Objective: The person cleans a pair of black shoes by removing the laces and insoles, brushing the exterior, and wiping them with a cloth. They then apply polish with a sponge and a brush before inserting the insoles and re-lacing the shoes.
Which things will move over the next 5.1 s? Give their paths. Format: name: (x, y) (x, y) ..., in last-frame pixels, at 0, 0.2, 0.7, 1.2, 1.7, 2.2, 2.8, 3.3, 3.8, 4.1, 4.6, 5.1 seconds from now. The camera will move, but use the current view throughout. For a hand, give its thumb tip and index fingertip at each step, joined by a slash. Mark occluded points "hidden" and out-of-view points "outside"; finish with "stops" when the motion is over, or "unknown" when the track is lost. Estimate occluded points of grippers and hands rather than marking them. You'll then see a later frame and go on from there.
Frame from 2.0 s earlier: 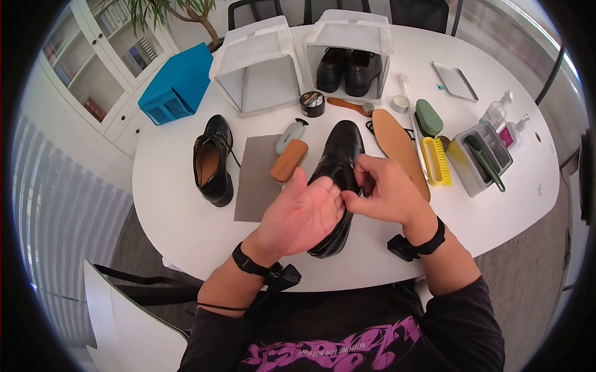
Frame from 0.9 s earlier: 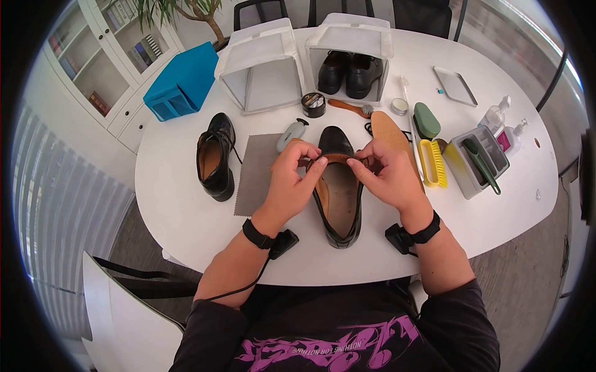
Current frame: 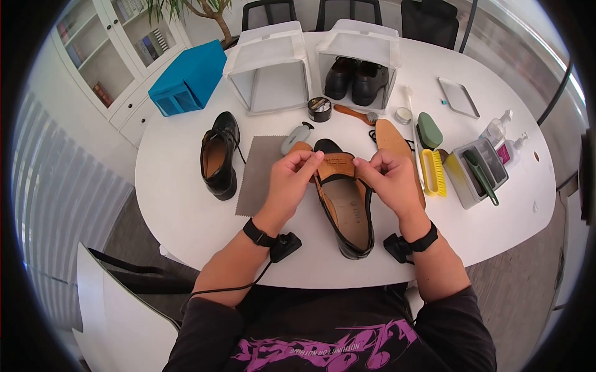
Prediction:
right hand: (356, 163)/(371, 176) (356, 161)/(371, 176) (357, 161)/(371, 176) (357, 161)/(369, 175) (351, 170)/(357, 158) (352, 167)/(359, 167) (445, 122)/(442, 113) (514, 122)/(504, 110) (504, 110)/(502, 103) (505, 119)/(501, 101) (495, 108)/(493, 87) (397, 151)/(410, 138)

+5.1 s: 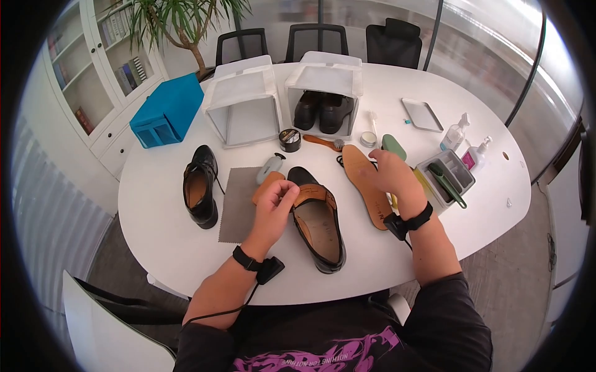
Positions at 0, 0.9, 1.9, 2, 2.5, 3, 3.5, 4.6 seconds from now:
gray polish applicator bottle: (271, 166) (271, 166) (271, 166) (271, 166) (271, 166) (269, 166) (268, 159) (340, 172)
left hand: (295, 188)/(298, 189) (295, 188)/(298, 190) (305, 212)/(310, 194) (304, 215)/(313, 204) (274, 192)/(256, 170) (281, 193)/(267, 177) (275, 181)/(270, 165) (307, 215)/(306, 186)
right hand: (363, 173)/(374, 160) (355, 189)/(373, 166) (414, 153)/(412, 135) (421, 152)/(420, 133) (401, 153)/(398, 142) (388, 152)/(389, 142) (370, 156)/(371, 140) (331, 188)/(334, 168)

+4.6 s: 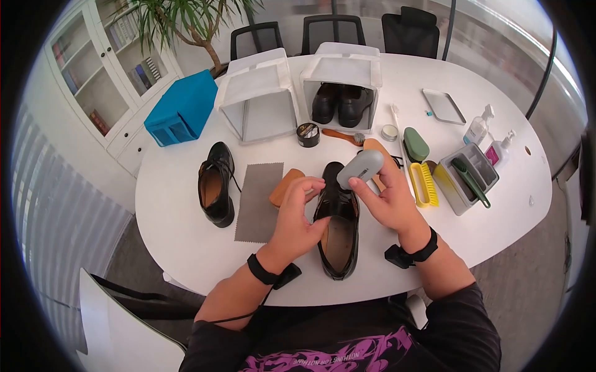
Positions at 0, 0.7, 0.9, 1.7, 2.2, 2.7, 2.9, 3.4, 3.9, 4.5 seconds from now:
black leather shoe without laces: (337, 220) (340, 225) (342, 225) (342, 226) (340, 223) (335, 216) (334, 215) (332, 209) (333, 203) (304, 178)
gray polish applicator bottle: (359, 169) (361, 161) (355, 168) (353, 175) (368, 159) (370, 166) (365, 173) (363, 171) (357, 181) (369, 214)
left hand: (324, 215)/(323, 185) (328, 223)/(335, 206) (331, 222)/(332, 204) (332, 223)/(329, 188) (326, 214)/(323, 201) (312, 207)/(306, 192) (312, 204)/(303, 192) (308, 205)/(302, 190) (307, 199)/(303, 186) (281, 179)/(269, 164)
right hand: (349, 188)/(352, 166) (355, 171)/(359, 162) (350, 179)/(356, 175) (348, 189)/(350, 182) (360, 169)/(364, 159) (359, 175)/(361, 163) (357, 183)/(358, 168) (357, 183)/(360, 179) (356, 183)/(356, 175) (340, 219)/(338, 203)

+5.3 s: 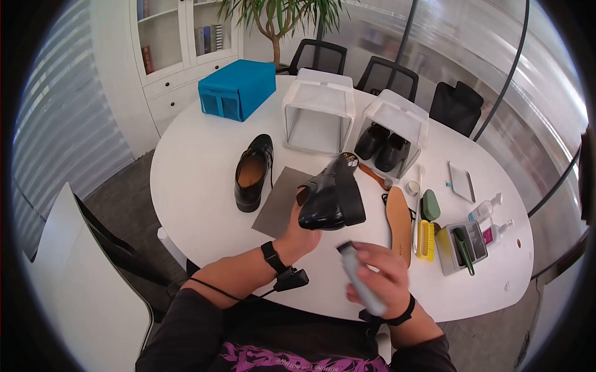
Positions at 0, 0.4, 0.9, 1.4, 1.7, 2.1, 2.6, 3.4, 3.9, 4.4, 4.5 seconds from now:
black leather shoe without laces: (332, 195) (329, 188) (330, 191) (339, 189) (343, 190) (362, 199) (393, 244) (365, 228) (360, 235) stops
tan insole: (399, 226) (399, 226) (399, 226) (399, 226) (399, 226) (399, 226) (399, 226) (399, 226) (399, 226) (399, 226) (427, 218)
gray polish applicator bottle: (361, 278) (367, 246) (395, 217) (426, 215) (388, 217) (399, 228) (452, 206) (446, 196) stops
left hand: (307, 192)/(317, 184) (333, 201)/(346, 198) (342, 202)/(355, 200) (336, 194)/(354, 193) (340, 200)/(360, 198) (354, 220)/(371, 226) (354, 242)/(369, 277) (338, 198)/(363, 222) (330, 194)/(335, 183) (330, 230)/(363, 206) (328, 231)/(364, 211)
right hand: (345, 282)/(354, 267) (349, 242)/(360, 227) (392, 217)/(400, 202) (416, 209)/(422, 196) (383, 217)/(395, 201) (388, 220)/(400, 208) (444, 201)/(450, 205) (440, 202)/(445, 203) (451, 198)/(462, 200) (387, 236)/(405, 225) (387, 234)/(407, 224)

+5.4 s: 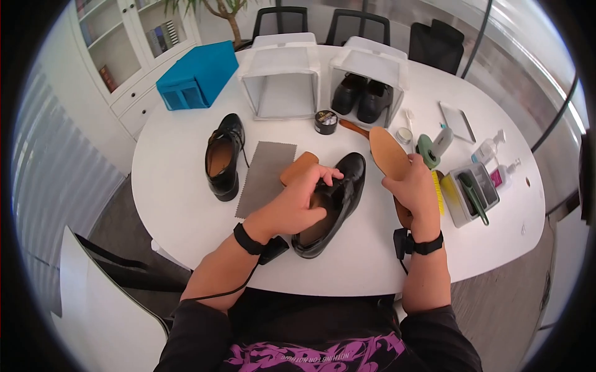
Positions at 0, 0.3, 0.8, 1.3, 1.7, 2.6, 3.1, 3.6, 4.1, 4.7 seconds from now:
black leather shoe without laces: (332, 205) (323, 211) (336, 217) (345, 216) (342, 215) (346, 210) (347, 219) (347, 218) (344, 218) (342, 214)
tan insole: (396, 170) (378, 158) (357, 218) (371, 258) (368, 249) (355, 215) (361, 231) (361, 227) (352, 223) (340, 232)
left hand: (319, 208)/(329, 186) (321, 198)/(324, 179) (332, 204)/(319, 187) (344, 209)/(332, 199) (351, 209)/(338, 198) (342, 198)/(340, 195) (340, 196)/(338, 192) (343, 197)/(341, 194) (342, 196)/(341, 192) (336, 184)/(334, 180)
right hand: (390, 180)/(411, 159) (388, 173)/(400, 146) (400, 239)/(408, 193) (389, 266)/(398, 234) (370, 269)/(387, 240) (351, 234)/(354, 233) (387, 255)/(381, 251) (381, 247)/(388, 252) (370, 246)/(375, 241) (388, 173)/(395, 183)

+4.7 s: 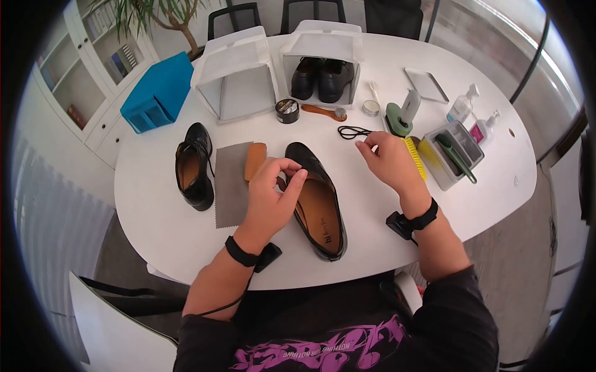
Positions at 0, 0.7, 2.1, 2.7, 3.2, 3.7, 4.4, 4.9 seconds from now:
black leather shoe without laces: (317, 200) (314, 201) (314, 201) (314, 201) (311, 208) (314, 209) (314, 211) (314, 214)
gray cloth: (234, 184) (234, 184) (220, 128) (355, 159) (337, 175) (330, 168) (354, 162) (356, 182)
left hand: (301, 172)/(298, 168) (260, 160)/(247, 147) (219, 141)/(207, 131) (304, 194)/(302, 158) (294, 191)/(305, 171) (301, 194)/(307, 181) (303, 196)/(303, 198) (301, 193)/(300, 186)
right hand: (356, 150)/(366, 158) (364, 152)/(369, 133) (354, 158)/(355, 150) (356, 156)/(355, 155) (350, 199)/(315, 164) (339, 185)/(314, 158) (342, 159)/(335, 152) (343, 171)/(328, 190)

